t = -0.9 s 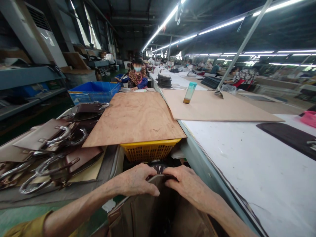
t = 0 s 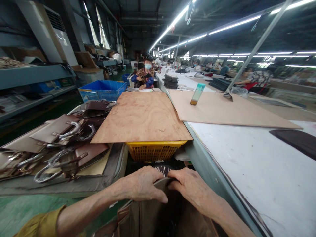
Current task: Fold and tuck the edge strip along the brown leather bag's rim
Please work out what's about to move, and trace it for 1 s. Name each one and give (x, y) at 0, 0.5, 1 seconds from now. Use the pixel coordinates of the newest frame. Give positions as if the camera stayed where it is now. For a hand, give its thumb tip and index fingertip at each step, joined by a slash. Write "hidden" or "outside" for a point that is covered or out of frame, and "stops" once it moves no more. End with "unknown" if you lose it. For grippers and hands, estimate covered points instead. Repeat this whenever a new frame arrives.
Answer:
left hand: (165, 199)/(164, 196) (161, 189)/(162, 191) (166, 192)/(162, 194)

